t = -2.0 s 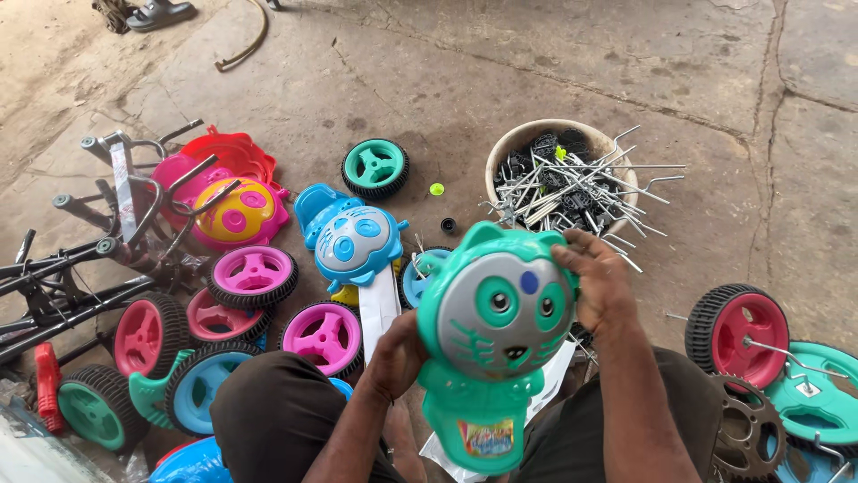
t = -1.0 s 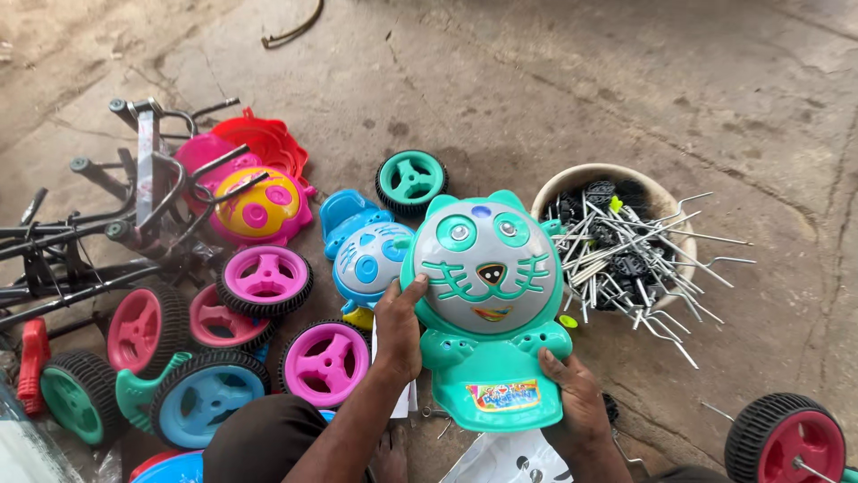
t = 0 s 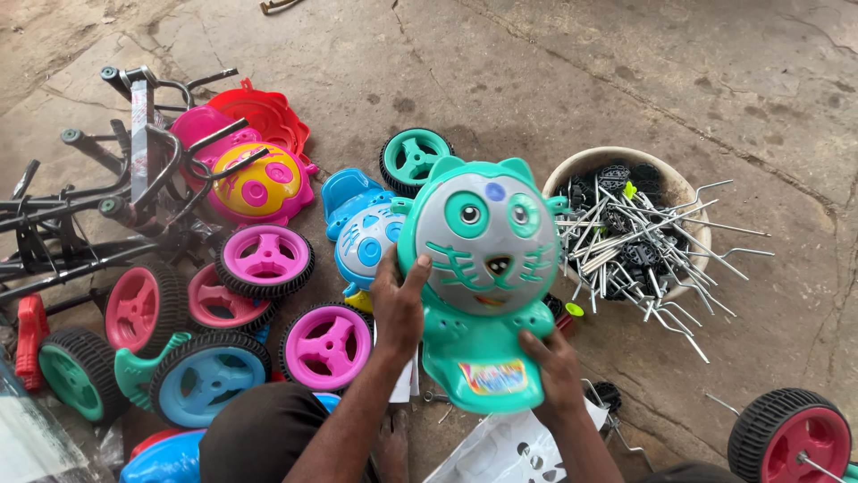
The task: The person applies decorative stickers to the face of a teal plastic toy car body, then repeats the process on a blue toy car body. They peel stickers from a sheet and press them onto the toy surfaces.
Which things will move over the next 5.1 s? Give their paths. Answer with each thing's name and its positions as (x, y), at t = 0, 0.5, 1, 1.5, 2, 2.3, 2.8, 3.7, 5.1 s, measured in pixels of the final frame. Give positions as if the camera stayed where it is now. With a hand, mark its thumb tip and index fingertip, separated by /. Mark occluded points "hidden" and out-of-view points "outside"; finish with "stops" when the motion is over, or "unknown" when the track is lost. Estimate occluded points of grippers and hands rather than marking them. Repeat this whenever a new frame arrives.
teal cat-face toy body: (483, 284) (471, 297) (496, 322) stops
sticker sheet: (516, 449) (516, 449) (516, 449) (511, 459) (581, 356) (569, 327) (512, 333) (534, 333) (539, 303)
left hand: (423, 257)/(415, 242) (402, 272)/(380, 256) (413, 266)/(398, 252) (418, 271)/(407, 259) (519, 376)/(513, 338) (563, 413)/(554, 342) (471, 288)/(479, 283) (472, 294)/(476, 285) (469, 328)/(473, 320)
right hand: (527, 330)/(519, 316) (473, 329)/(478, 321) (555, 364)/(584, 361) (572, 407)/(620, 424) (621, 339)/(619, 334) (592, 353)/(596, 332) (618, 316)/(556, 304) (601, 325)/(605, 308) (612, 320)/(613, 310)

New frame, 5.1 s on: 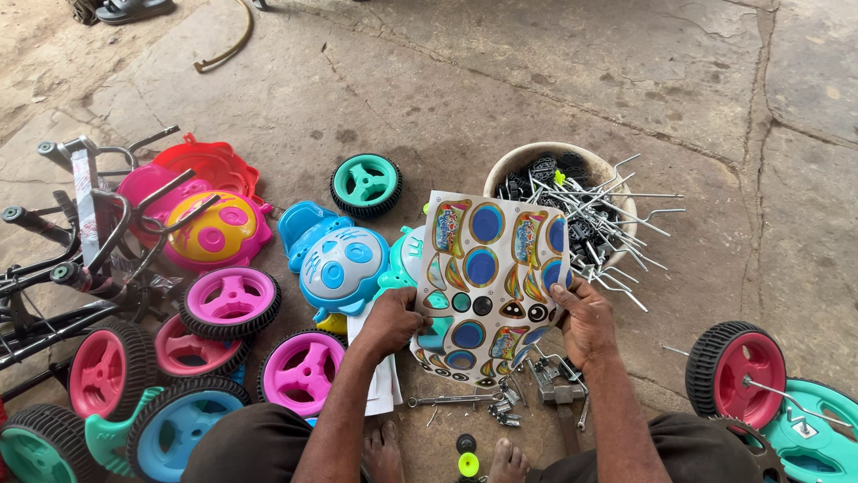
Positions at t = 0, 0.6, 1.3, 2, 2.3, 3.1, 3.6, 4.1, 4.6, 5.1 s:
teal cat-face toy body: (405, 260) (405, 260) (405, 260) (405, 260) (405, 260) (431, 299) (492, 264) (495, 244) (484, 235) (474, 243)
sticker sheet: (488, 284) (487, 286) (488, 287) (535, 335) (554, 350) (551, 355) (535, 381) stops
left hand: (430, 320)/(432, 313) (427, 321)/(426, 312) (430, 321)/(428, 311) (457, 386)/(457, 377) (433, 318)/(425, 331) (413, 324)/(406, 316) (423, 331)/(427, 312) (452, 341)/(455, 319) (441, 330)/(456, 317) (403, 318)/(431, 305)
right hand: (555, 288)/(555, 280) (563, 288)/(555, 278) (559, 289)/(556, 277) (585, 307)/(581, 294) (584, 317)/(594, 297) (507, 296)/(511, 288) (499, 297)/(496, 276) (516, 294)/(518, 267) (515, 291)/(512, 268) (518, 298)/(513, 268)

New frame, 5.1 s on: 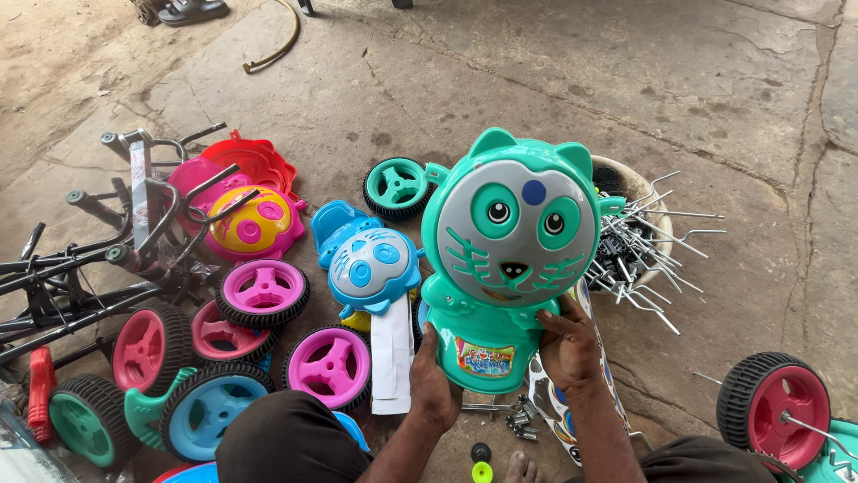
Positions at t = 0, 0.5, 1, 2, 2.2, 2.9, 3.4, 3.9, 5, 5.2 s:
teal cat-face toy body: (507, 258) (504, 262) (500, 262) (510, 264) (511, 262) (518, 260) (519, 260) (519, 268) (540, 367) (537, 370)
left hand: (425, 324)/(453, 312) (429, 325)/(458, 316) (429, 326)/(457, 318) (429, 327)/(456, 321) (430, 327)/(456, 320) (431, 325)/(458, 317) (431, 324)/(458, 317) (432, 325)/(461, 321) (432, 304)/(437, 308) (433, 308)/(438, 312)
right hand: (543, 313)/(539, 282) (544, 314)/(540, 283) (543, 313)/(540, 283) (542, 313)/(537, 283) (542, 312)/(538, 283) (545, 314)/(542, 283) (544, 311)/(541, 282) (544, 314)/(541, 284) (514, 341)/(557, 273) (505, 340)/(552, 271)

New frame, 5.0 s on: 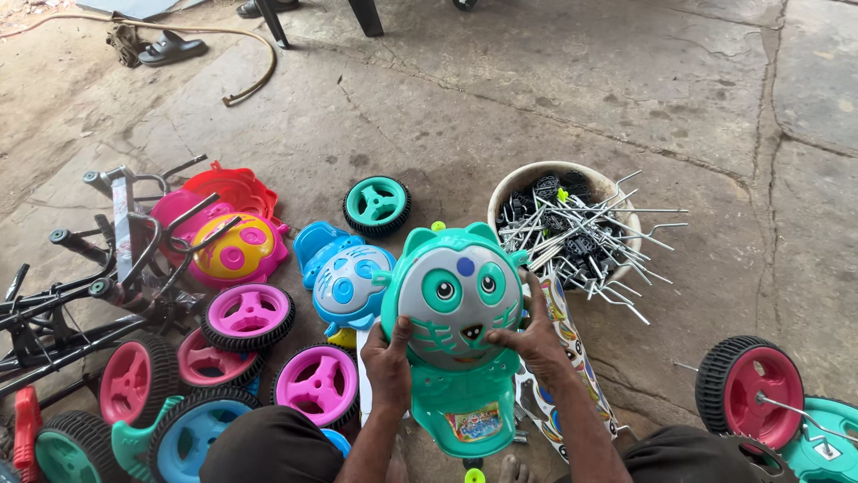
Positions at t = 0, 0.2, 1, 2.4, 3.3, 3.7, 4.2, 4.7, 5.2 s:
teal cat-face toy body: (457, 335) (459, 338) (467, 331) (794, 440) hidden hidden (804, 424) stops
sticker sheet: (570, 360) (570, 360) (570, 360) (570, 360) (570, 360) (570, 360) (570, 360) (570, 360) (541, 367)
blue cat-face toy body: (345, 275) (345, 275) (345, 275) (345, 275) (345, 275) (336, 261) (356, 273) (449, 406) (449, 406)
left hand: (404, 308)/(411, 313) (405, 312)/(413, 317) (403, 312)/(422, 306) (474, 366)/(462, 349) (297, 266)/(297, 258) (284, 269)/(284, 262) (318, 270)/(315, 263) (368, 276)/(363, 271) (431, 275)/(423, 268)
right hand: (486, 339)/(526, 272) (478, 339)/(520, 270) (540, 302)/(532, 282) outside (376, 297)/(383, 301) (366, 267)/(370, 269) (395, 250)/(390, 238) (464, 271)/(467, 255) (524, 333)/(547, 314)

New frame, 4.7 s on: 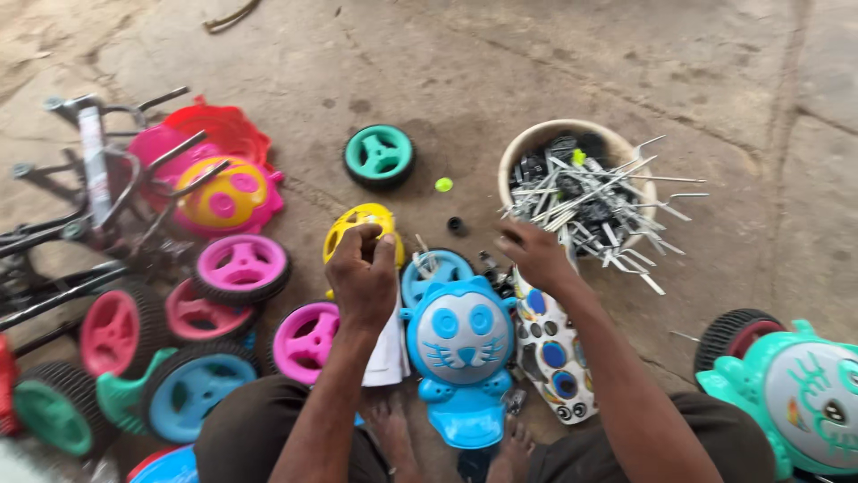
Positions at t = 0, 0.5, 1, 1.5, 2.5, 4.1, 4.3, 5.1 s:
sticker sheet: (552, 346) (556, 334) (541, 315) (514, 280) (483, 290) (541, 262) (515, 273) (434, 256)
left hand: (388, 236)/(381, 230) (454, 238)/(444, 229) (516, 308)/(501, 276) (487, 309)/(499, 277) (451, 264)/(466, 255) (545, 370)/(548, 367) (539, 327)/(542, 305) (465, 263)/(465, 253)
right hand: (489, 235)/(491, 217) (541, 302)/(564, 283) (580, 282)/(573, 265) (616, 260)/(552, 256) (550, 287)/(549, 261) (563, 275)/(566, 254) (551, 275)/(552, 255) (498, 323)/(508, 287)

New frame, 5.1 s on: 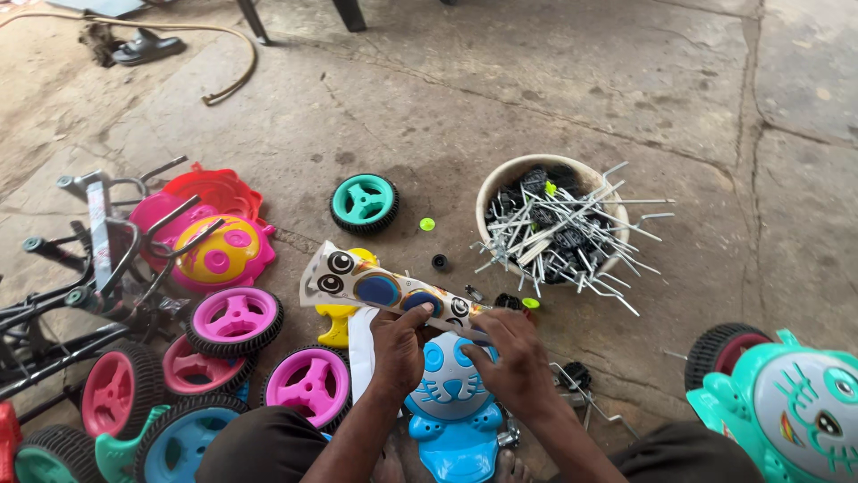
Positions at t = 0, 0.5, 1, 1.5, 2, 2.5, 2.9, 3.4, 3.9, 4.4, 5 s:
sticker sheet: (409, 295) (426, 305) (453, 342) (420, 354) (476, 315) (490, 302) (494, 300) (499, 291) (492, 322) (455, 313) (455, 317)
left hand: (429, 301)/(429, 291) (431, 314)/(429, 295) (446, 350)/(459, 322) (411, 312)/(420, 295) (451, 339)/(459, 316) (448, 339)/(442, 313) (460, 348)/(454, 322) (442, 325)/(456, 317) (462, 338)/(466, 327) (456, 331)/(466, 327) (459, 338)/(467, 347)
right hand: (465, 357)/(472, 321) (462, 343)/(464, 329) (501, 314)/(504, 288) (469, 336)/(439, 332) (521, 298)/(525, 278) (530, 298)/(541, 265) (516, 308)/(535, 268) (555, 293)/(577, 260) (542, 301)/(561, 269) (476, 335)/(477, 316) (478, 333)/(474, 322)

